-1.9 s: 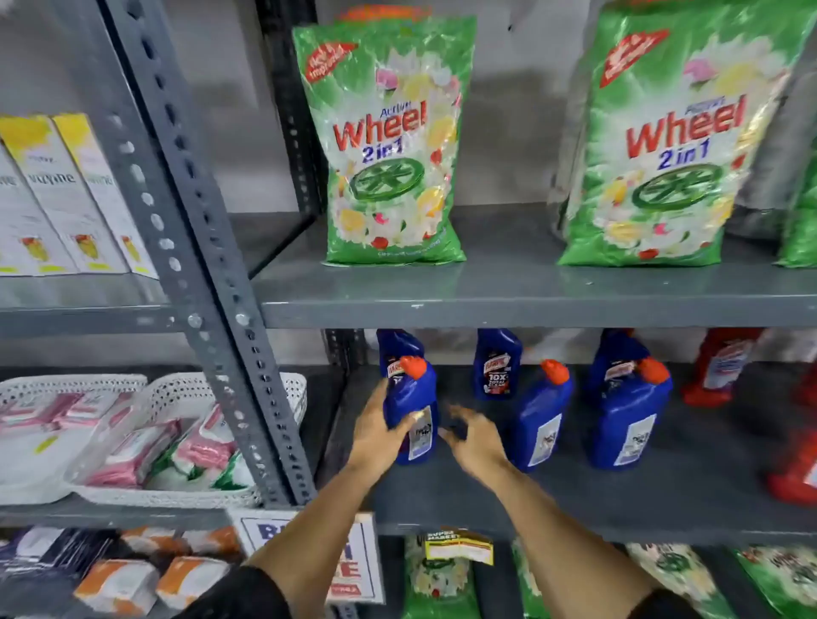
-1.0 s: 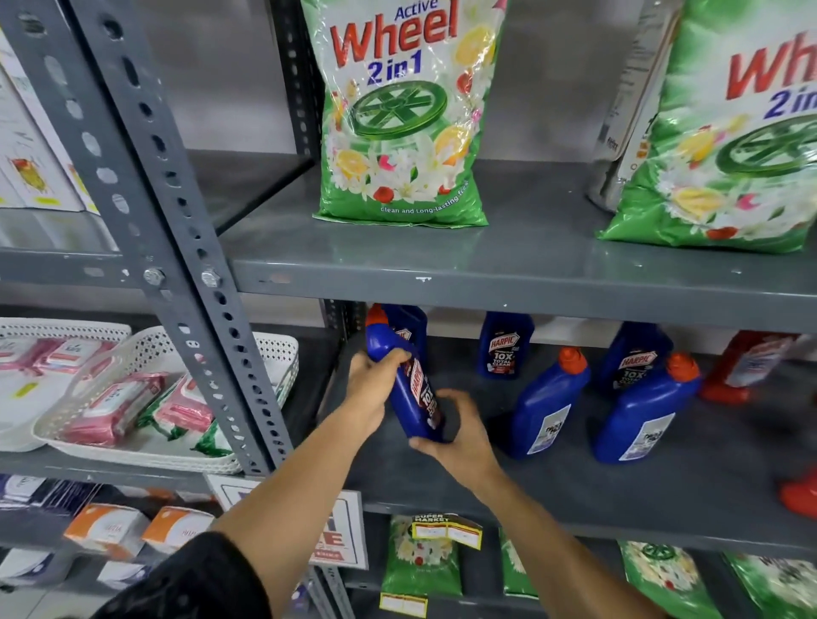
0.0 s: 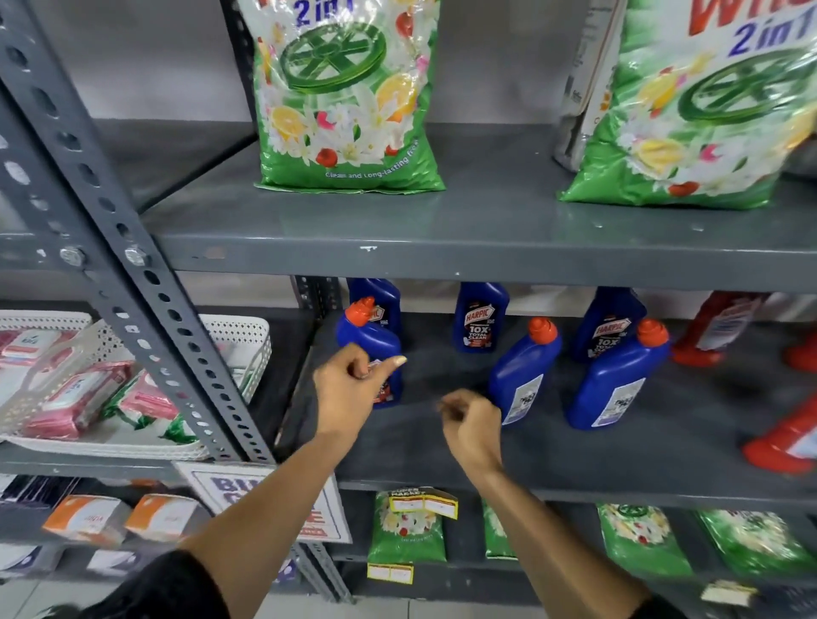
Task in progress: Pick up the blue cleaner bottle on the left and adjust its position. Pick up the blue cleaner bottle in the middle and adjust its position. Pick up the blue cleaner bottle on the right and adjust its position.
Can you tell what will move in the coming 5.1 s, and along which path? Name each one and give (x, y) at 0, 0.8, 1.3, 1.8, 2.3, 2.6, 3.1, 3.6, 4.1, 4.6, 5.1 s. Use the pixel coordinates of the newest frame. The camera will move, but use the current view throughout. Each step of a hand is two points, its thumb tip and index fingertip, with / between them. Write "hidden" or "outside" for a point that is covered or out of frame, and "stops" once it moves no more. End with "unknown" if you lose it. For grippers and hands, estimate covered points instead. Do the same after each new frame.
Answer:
blue Harpic cleaner bottle: (522, 373) (510, 361) (494, 358) (483, 360) stops
blue Harpic cleaner bottle: (617, 376) (617, 376) (617, 376) (617, 376) (617, 376) (620, 378) (620, 370) (616, 366) (618, 365) (627, 379) (649, 411)
left hand: (396, 360)/(360, 381) (508, 348)/(500, 337) (496, 348)/(491, 328) (489, 364)/(479, 338) (550, 391)/(540, 393) (634, 383)/(607, 350) (615, 344)/(598, 345) (621, 335)/(609, 337) (632, 364)/(617, 342) (641, 384)/(621, 366) (661, 418)/(638, 392)
right hand: (442, 413)/(439, 405) (503, 403)/(527, 390) (488, 413)/(503, 372) (485, 400)/(497, 374) (632, 437)/(627, 426) (615, 416)/(622, 389) (622, 426)/(630, 405) (616, 412)/(630, 374) (607, 405)/(615, 375) (623, 425)/(626, 394) (660, 462)/(655, 435)

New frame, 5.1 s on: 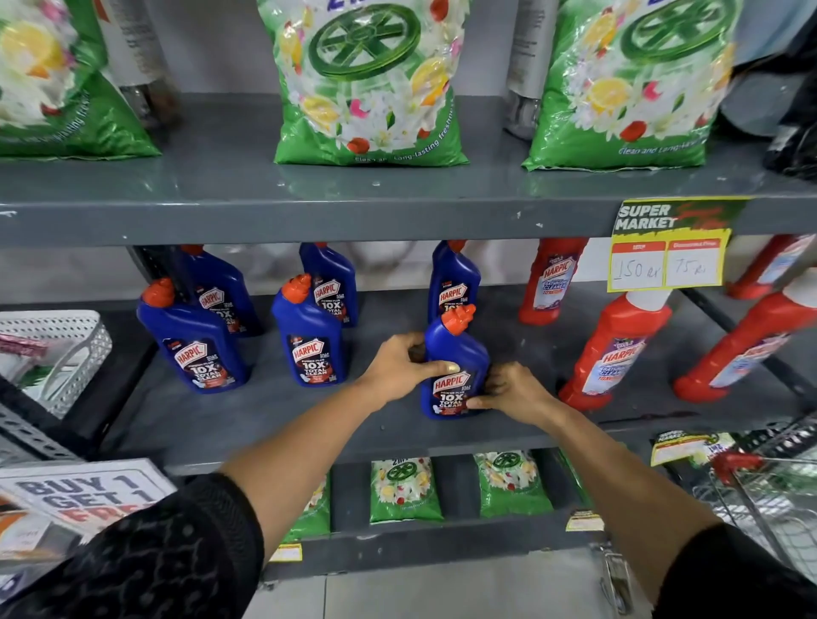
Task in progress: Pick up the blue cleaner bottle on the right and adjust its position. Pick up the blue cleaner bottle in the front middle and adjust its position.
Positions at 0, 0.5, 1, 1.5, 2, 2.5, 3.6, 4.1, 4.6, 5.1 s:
blue Harpic cleaner bottle: (193, 340) (193, 340) (193, 340) (193, 340) (193, 340) (193, 340) (193, 340) (193, 340) (195, 338) (190, 361)
blue Harpic cleaner bottle: (309, 333) (309, 333) (309, 333) (309, 333) (309, 333) (309, 333) (331, 370) stops
blue Harpic cleaner bottle: (453, 365) (453, 358) (459, 361) (480, 362) stops
left hand: (454, 370)/(446, 349) (458, 362)/(445, 340) (465, 366)/(452, 343) (490, 366)/(474, 341) (490, 365)/(472, 335) (276, 349)/(252, 331) (316, 369)/(318, 343) (232, 359)/(218, 344) (180, 320)/(162, 313) (169, 348)/(157, 331)
right hand: (471, 411)/(469, 387) (476, 389)/(471, 354) (477, 386)/(475, 358) (501, 386)/(498, 361) (507, 387)/(521, 358) (356, 386)/(364, 357) (345, 385)/(356, 350) (321, 407)/(319, 397) (210, 354)/(231, 308) (201, 381)/(212, 345)

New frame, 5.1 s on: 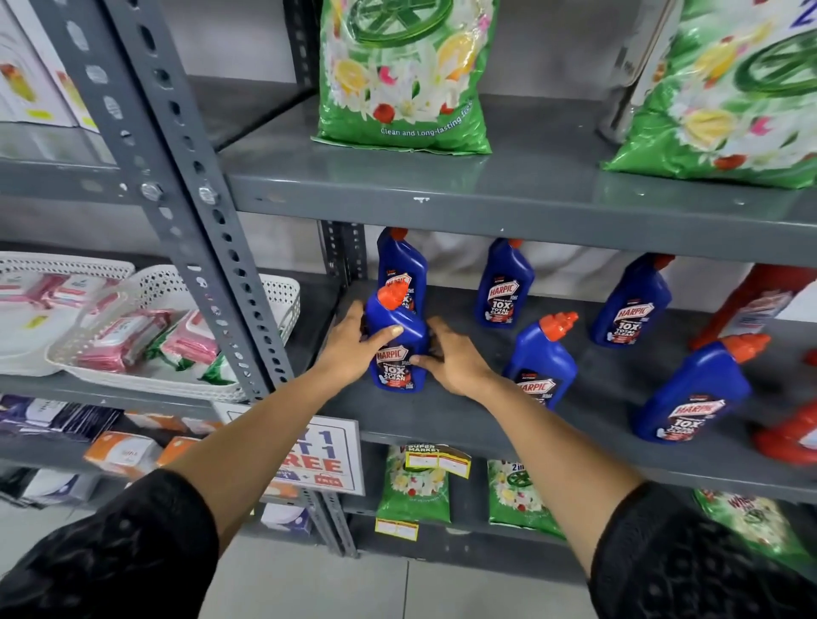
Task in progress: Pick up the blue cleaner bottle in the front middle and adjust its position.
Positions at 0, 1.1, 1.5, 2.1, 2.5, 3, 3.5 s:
left hand: (399, 327)/(380, 309) (394, 344)/(379, 326) (395, 347)/(378, 325) (459, 360)/(431, 370) (543, 378)/(528, 345) (551, 377)/(534, 343) (553, 378)/(533, 345)
right hand: (411, 360)/(418, 328) (408, 377)/(417, 343) (409, 379)/(417, 347) (491, 412)/(494, 415) (544, 411)/(562, 383) (556, 402)/(571, 382) (555, 404)/(569, 381)

